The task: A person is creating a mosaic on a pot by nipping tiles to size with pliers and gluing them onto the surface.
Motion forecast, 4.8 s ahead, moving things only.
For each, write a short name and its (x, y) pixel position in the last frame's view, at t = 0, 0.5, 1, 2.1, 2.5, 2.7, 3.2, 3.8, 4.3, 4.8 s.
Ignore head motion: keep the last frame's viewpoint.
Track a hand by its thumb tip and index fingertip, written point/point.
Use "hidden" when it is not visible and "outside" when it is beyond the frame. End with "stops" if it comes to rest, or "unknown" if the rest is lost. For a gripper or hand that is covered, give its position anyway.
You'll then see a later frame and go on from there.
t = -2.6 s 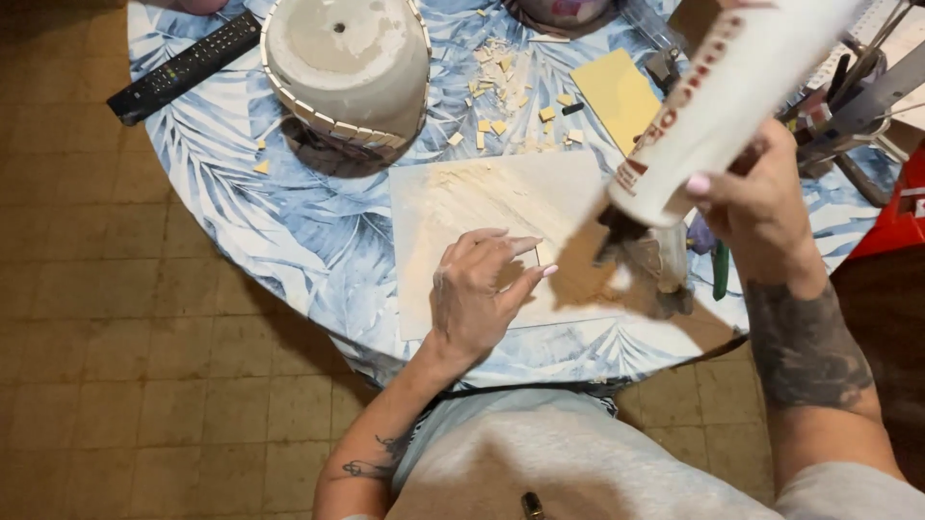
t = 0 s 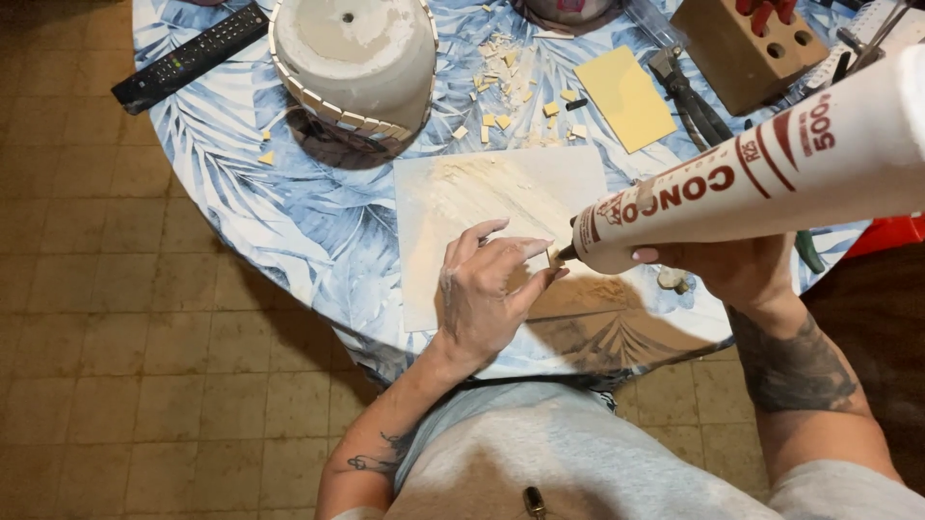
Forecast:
white glue bottle with red lettering: (737, 182) (738, 174) (736, 182) (622, 94) stops
small yellow mosaic tile: (555, 257) (556, 260) (559, 263) (527, 230) (524, 234) (516, 226) (503, 204) (484, 203) hidden hidden
left hand: (548, 268)/(545, 246) (546, 270)/(546, 250) (549, 272)/(549, 252) (536, 248)/(527, 234) (538, 241)/(532, 232) (533, 237)/(529, 235) (505, 248)/(499, 256) (435, 245)/(413, 209) (320, 173)/(202, 68) (349, 149)/(237, 17)
right hand: (660, 265)/(656, 211) (664, 258)/(699, 198) (648, 236)/(713, 192) (583, 171)/(591, 150) (549, 226)/(556, 241) (543, 222)/(556, 232) (510, 203)/(521, 192) (493, 200)/(504, 192) outside outside

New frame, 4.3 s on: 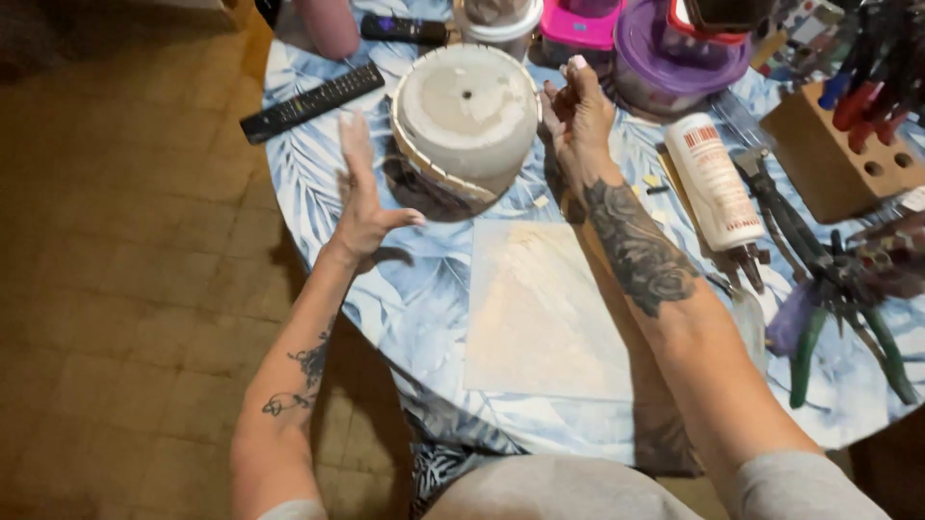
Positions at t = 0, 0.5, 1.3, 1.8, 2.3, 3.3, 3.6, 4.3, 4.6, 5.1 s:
small yellow mosaic tile: hidden hidden hidden hidden hidden (583, 376) (569, 372) (560, 365) (592, 366) (640, 369)
gray pot with partial mosaic: (464, 127) (463, 124) (471, 113) (460, 159) (473, 237) (531, 263) (529, 264) (532, 264) (546, 264) (572, 278)
left hand: (423, 223)/(342, 120) (447, 202)/(377, 79) (457, 199)/(399, 72) (468, 277)/(359, 176) (439, 321)/(436, 259) (497, 322)/(511, 301) (490, 325)/(494, 278) (490, 319)/(483, 271) (499, 327)/(498, 287) (532, 324)/(516, 279)
right hand: (575, 62)/(565, 71) (528, 56)/(517, 69) (497, 38)/(488, 55) (489, 50)/(481, 69) (525, 118)/(523, 133) (603, 375)/(606, 367) (584, 374)/(586, 366) (585, 366)/(591, 372) (606, 369)/(626, 379) (660, 387)/(656, 384)

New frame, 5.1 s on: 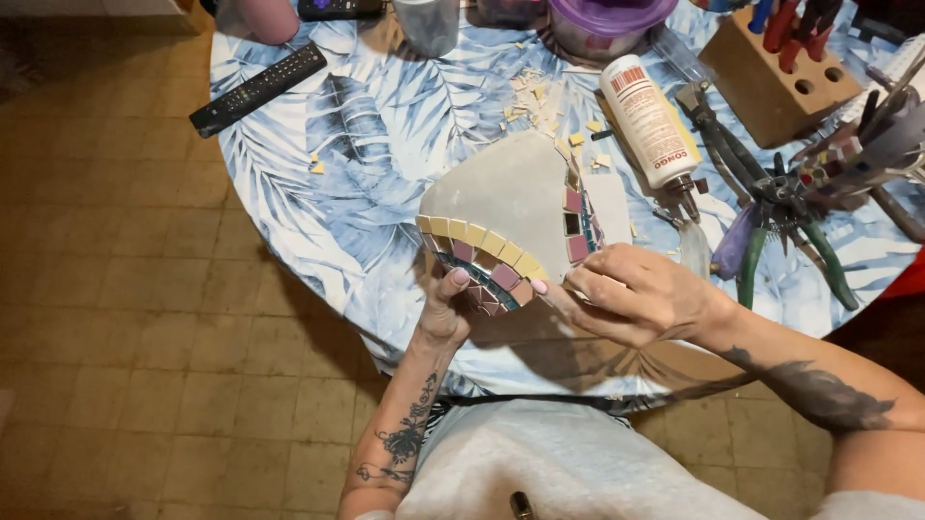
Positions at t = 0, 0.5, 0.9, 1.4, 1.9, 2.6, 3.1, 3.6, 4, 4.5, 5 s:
left hand: (471, 267)/(455, 229) (475, 267)/(470, 231) (476, 271)/(469, 233) (477, 271)/(470, 231) (470, 268)/(460, 235) (476, 275)/(466, 247) (474, 275)/(465, 248) (471, 274)/(462, 242) (471, 275)/(464, 246) (470, 274)/(462, 244) (473, 269)/(462, 237)
right hand: (555, 294)/(557, 294) (552, 288)/(567, 297) (555, 294)/(569, 303) (562, 296)/(559, 296) (569, 329)/(570, 298) (542, 334)/(536, 297) (544, 332)/(537, 296) (545, 334)/(539, 296) (546, 327)/(539, 294) (580, 307)/(588, 244) (549, 329)/(543, 295)

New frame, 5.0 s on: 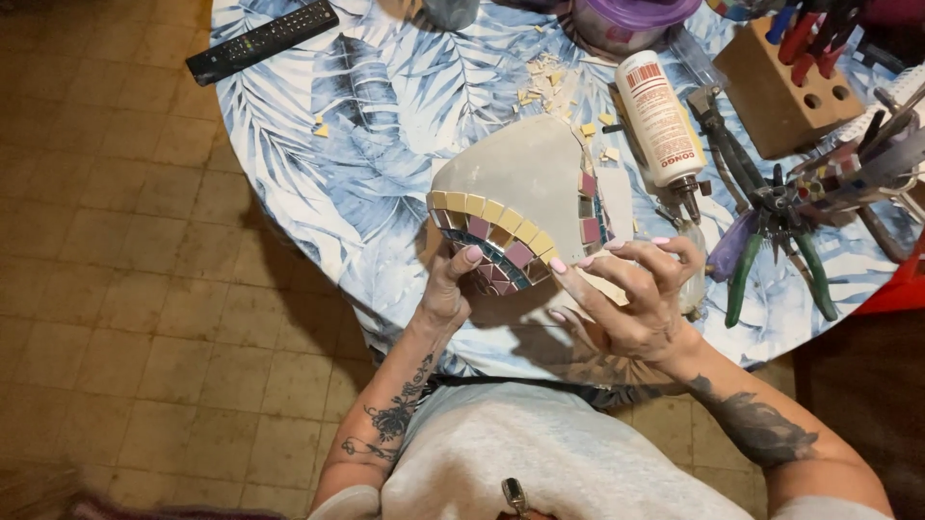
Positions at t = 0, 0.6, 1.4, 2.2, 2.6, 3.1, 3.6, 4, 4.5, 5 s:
left hand: (476, 248)/(466, 216) (479, 249)/(469, 216) (474, 249)/(467, 218) (476, 248)/(469, 213) (474, 246)/(467, 211) (477, 249)/(469, 214) (476, 249)/(465, 210) (471, 251)/(464, 216) (481, 249)/(471, 214) (479, 245)/(486, 205)
right hand: (559, 308)/(556, 274) (566, 304)/(562, 273) (586, 273)/(584, 237) (566, 263)/(570, 253) (567, 263)/(570, 255) (569, 263)/(573, 257) (566, 305)/(565, 243) (592, 284)/(562, 224) (556, 231)/(553, 232) (600, 247)/(541, 245)

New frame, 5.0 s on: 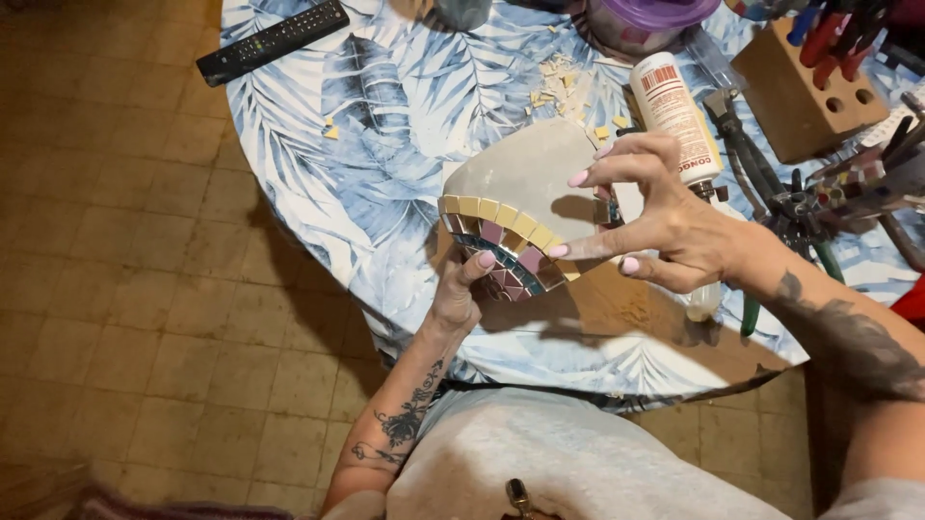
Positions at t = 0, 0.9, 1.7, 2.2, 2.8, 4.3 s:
left hand: (496, 253)/(502, 212) (496, 252)/(503, 215) (499, 251)/(499, 216) (500, 253)/(502, 221) (497, 254)/(501, 222) (497, 252)/(483, 208)
right hand: (627, 262)/(563, 257) (617, 254)/(562, 252) (717, 251)/(666, 210) (620, 341)/(603, 272) (604, 347)/(585, 266) (658, 273)/(661, 187)

